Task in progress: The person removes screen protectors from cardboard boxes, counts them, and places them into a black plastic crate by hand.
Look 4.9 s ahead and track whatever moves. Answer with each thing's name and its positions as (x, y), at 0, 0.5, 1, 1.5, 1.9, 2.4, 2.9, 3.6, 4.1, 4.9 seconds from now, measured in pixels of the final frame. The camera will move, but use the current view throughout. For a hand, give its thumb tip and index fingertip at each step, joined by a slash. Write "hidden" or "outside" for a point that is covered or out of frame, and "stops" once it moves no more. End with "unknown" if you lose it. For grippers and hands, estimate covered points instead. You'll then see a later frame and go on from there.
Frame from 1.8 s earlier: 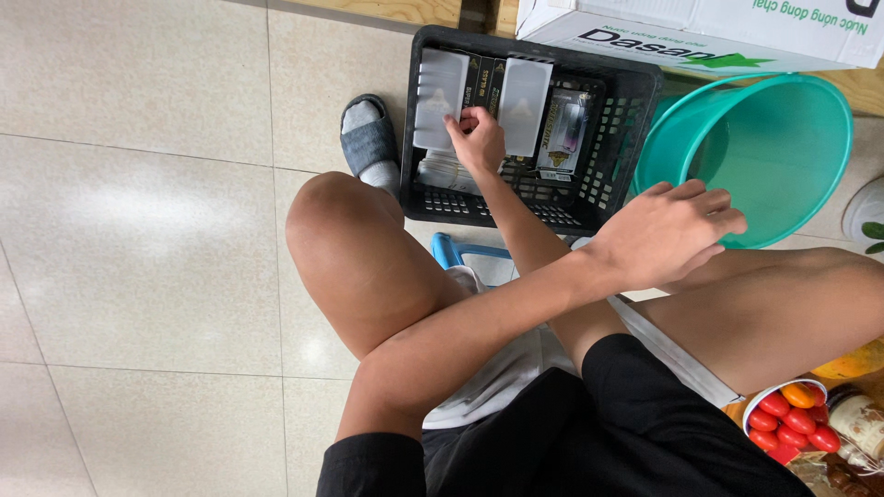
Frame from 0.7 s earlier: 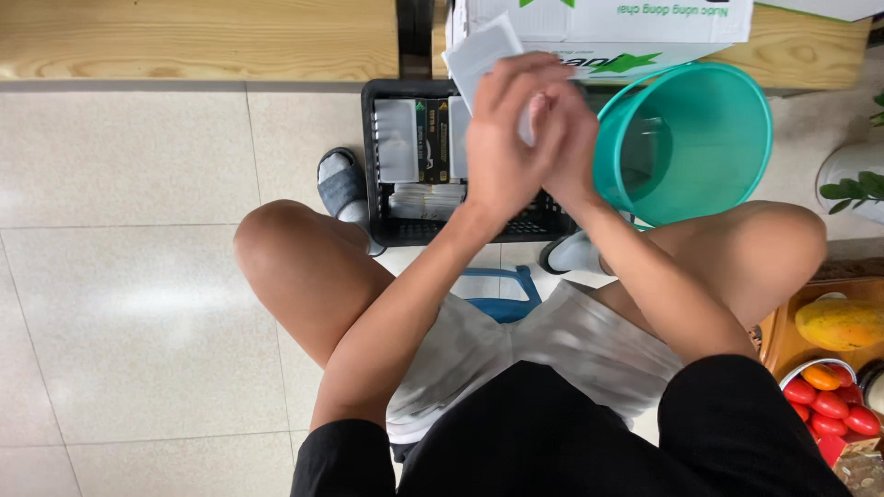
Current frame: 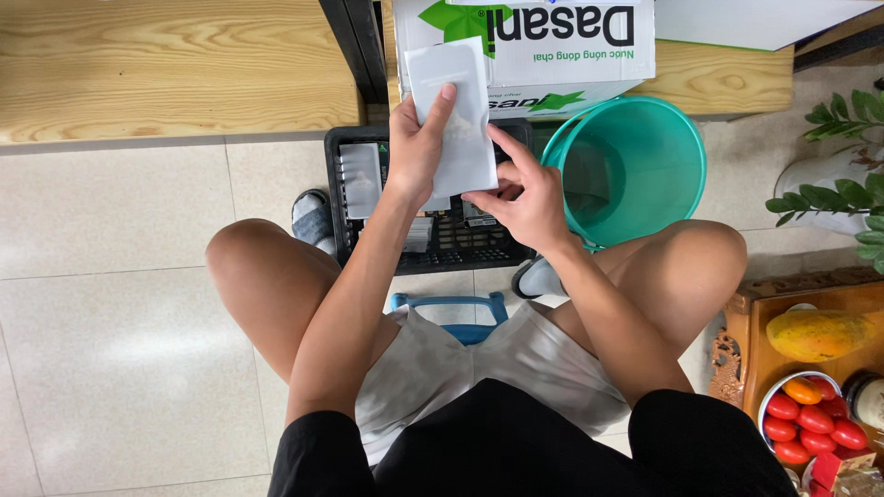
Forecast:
white translucent sleeve: (454, 117) (460, 121) (483, 147) (515, 199) (520, 207) (469, 123) (441, 107) (441, 106) (437, 102) (453, 103)
black Super Glass screen protector: hidden (450, 38) (497, 76) (563, 131) (578, 98) (527, 128) (492, 120) (492, 119) (490, 118) (518, 109)
left hand: (449, 88)/(457, 97) (460, 91)/(463, 101) (493, 126)/(485, 141) (531, 187)/(524, 198) (528, 191)/(532, 194) (467, 92)/(480, 116) (456, 86)/(440, 122) (454, 84)/(449, 117) (452, 82)/(452, 114) (442, 80)/(459, 94)
right hand: (462, 194)/(490, 129) (473, 183)/(480, 194) (550, 108)/(527, 104) (600, 81)/(594, 103) (604, 128)/(553, 86) (568, 116)/(505, 110) (516, 140)/(467, 136) (525, 134)/(466, 136) (523, 133)/(464, 134) (547, 139)/(496, 124)

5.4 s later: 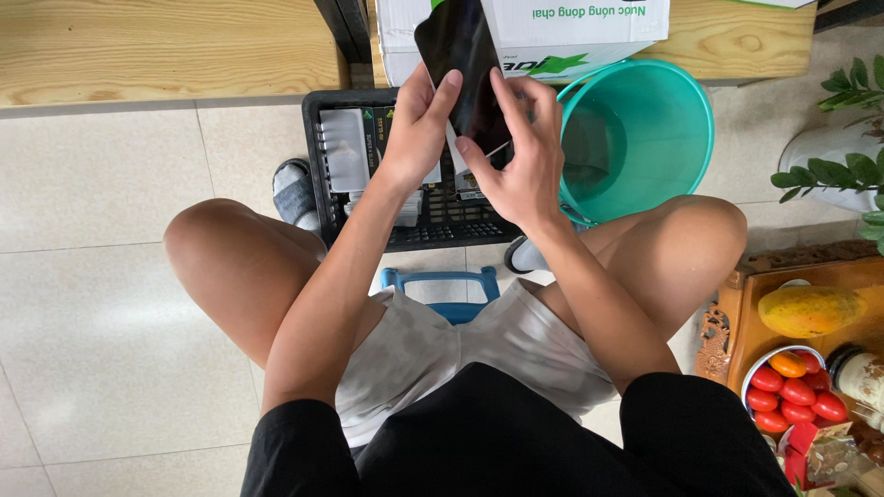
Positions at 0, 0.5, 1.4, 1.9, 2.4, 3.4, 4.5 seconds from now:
white translucent sleeve: (457, 97) (430, 95) (421, 89) (420, 83) (440, 103) (514, 160) (498, 166)
black Super Glass screen protector: (466, 76) (464, 79) (461, 81) (463, 79) (486, 89) (589, 68) (529, 90)
left hand: (456, 70)/(472, 66) (451, 61)/(453, 58) (448, 62)/(449, 61) (451, 65)/(449, 67) (482, 97)/(467, 85) (522, 157)/(509, 171) (512, 139)/(510, 150)
right hand: (461, 136)/(496, 72) (500, 117)/(506, 73) (494, 121)/(504, 75) (495, 121)/(504, 79) (464, 132)/(515, 70) (639, 69)/(558, 42) (598, 80)/(543, 74)

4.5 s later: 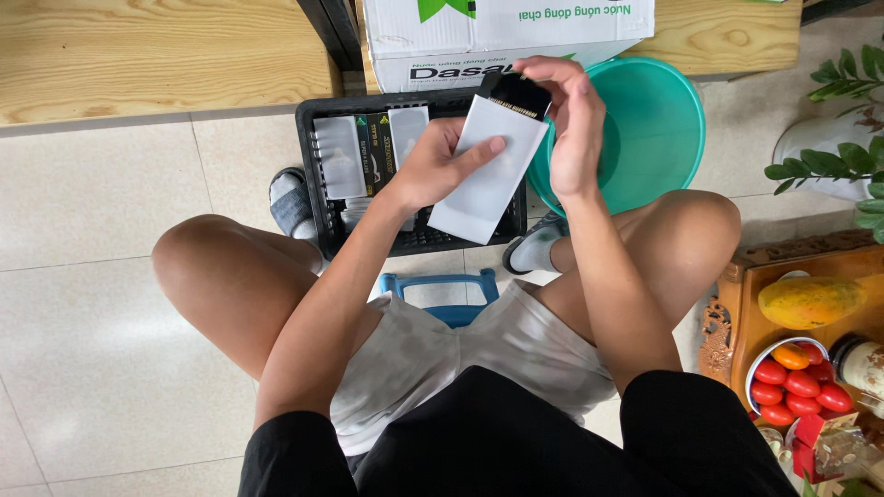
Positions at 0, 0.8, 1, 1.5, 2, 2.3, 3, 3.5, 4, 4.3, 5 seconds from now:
white translucent sleeve: (488, 170) (445, 116) (437, 136) (418, 151) (399, 141) (401, 149) stops
left hand: (501, 142)/(500, 154) (410, 86)/(429, 68) (391, 85)/(413, 67) (498, 205)/(507, 206) (499, 206)/(505, 199) (515, 205)/(521, 201) (513, 220)/(516, 214) (510, 224)/(514, 215) (507, 218)/(520, 205) (498, 218)/(505, 210) (493, 195)/(504, 187)
right hand: (581, 81)/(528, 77) (434, 162)/(457, 96) (419, 177)/(436, 128) (398, 171)/(422, 142) (371, 158)/(398, 127) (253, 249)/(248, 255) (280, 281)/(278, 262) (319, 196)/(323, 197) (336, 171)/(358, 164) (344, 168)/(358, 166) (360, 170)/(365, 167)

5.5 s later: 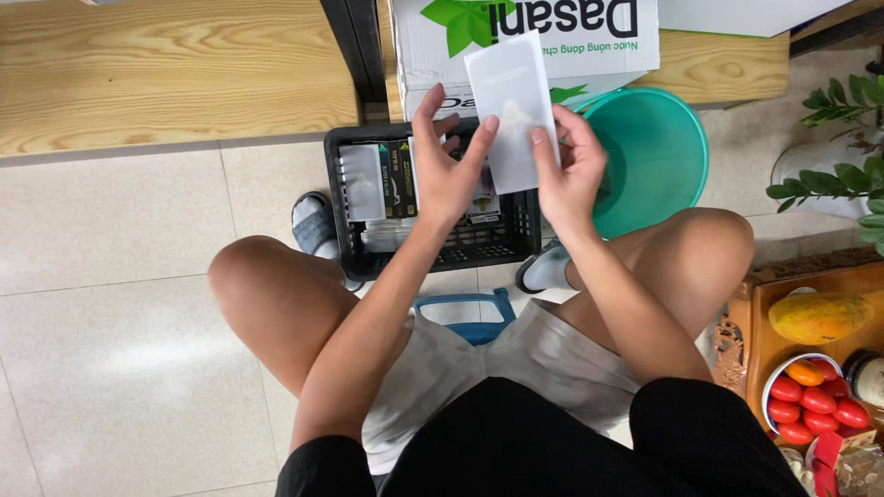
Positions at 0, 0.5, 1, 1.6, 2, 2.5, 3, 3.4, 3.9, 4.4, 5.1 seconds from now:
white translucent sleeve: (512, 113) (473, 135) (506, 117) (514, 138) (523, 152) (494, 148) (475, 114) (463, 110) (466, 107) (467, 108) (466, 99)
black Super Glass screen protector: hidden hidden (522, 93) (559, 111) (585, 98) (598, 105) (523, 131) (513, 126) (517, 124) (521, 122) (524, 111)
left hand: (488, 124)/(440, 89) (490, 96)/(470, 71) (531, 157)/(487, 78) (543, 176)/(512, 98) (550, 194)/(538, 112) (499, 121)/(485, 128) (492, 104)/(487, 134) (481, 94)/(488, 114) (484, 95)/(486, 119) (488, 98)/(489, 123) (471, 89)/(481, 111)
right hand: (537, 130)/(548, 110) (489, 193)/(495, 177) (556, 121)/(541, 123) (600, 95)/(589, 111) (589, 139)/(593, 70) (650, 88)/(580, 62) (557, 122)/(501, 118) (551, 120)/(480, 128) (553, 122)/(484, 130) (555, 126)/(491, 128) (561, 129)/(502, 126)

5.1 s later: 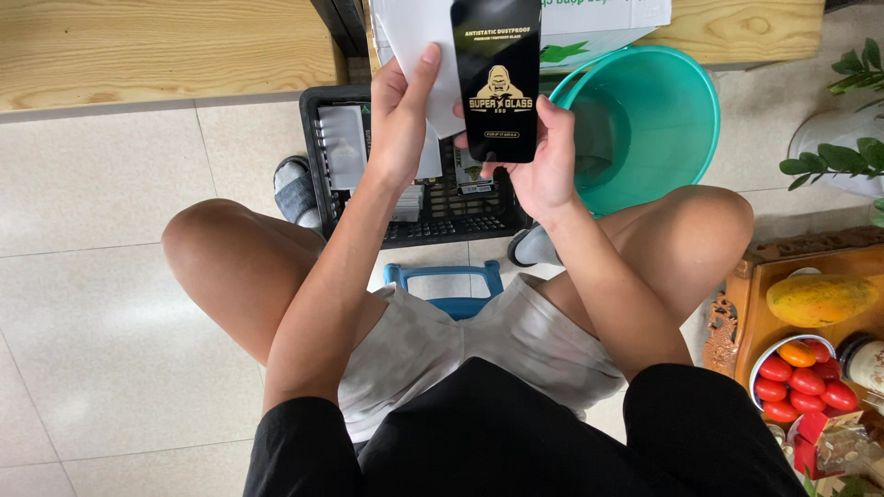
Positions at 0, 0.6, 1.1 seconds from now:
white translucent sleeve: (428, 62) (442, 87) (427, 83)
black Super Glass screen protector: (499, 76) (469, 68) (465, 71)
left hand: (434, 50)/(448, 76) (453, 71)/(469, 71) (444, 56)/(459, 48)
right hand: (538, 99)/(475, 93) (483, 114)/(499, 65) (509, 101)/(504, 73)

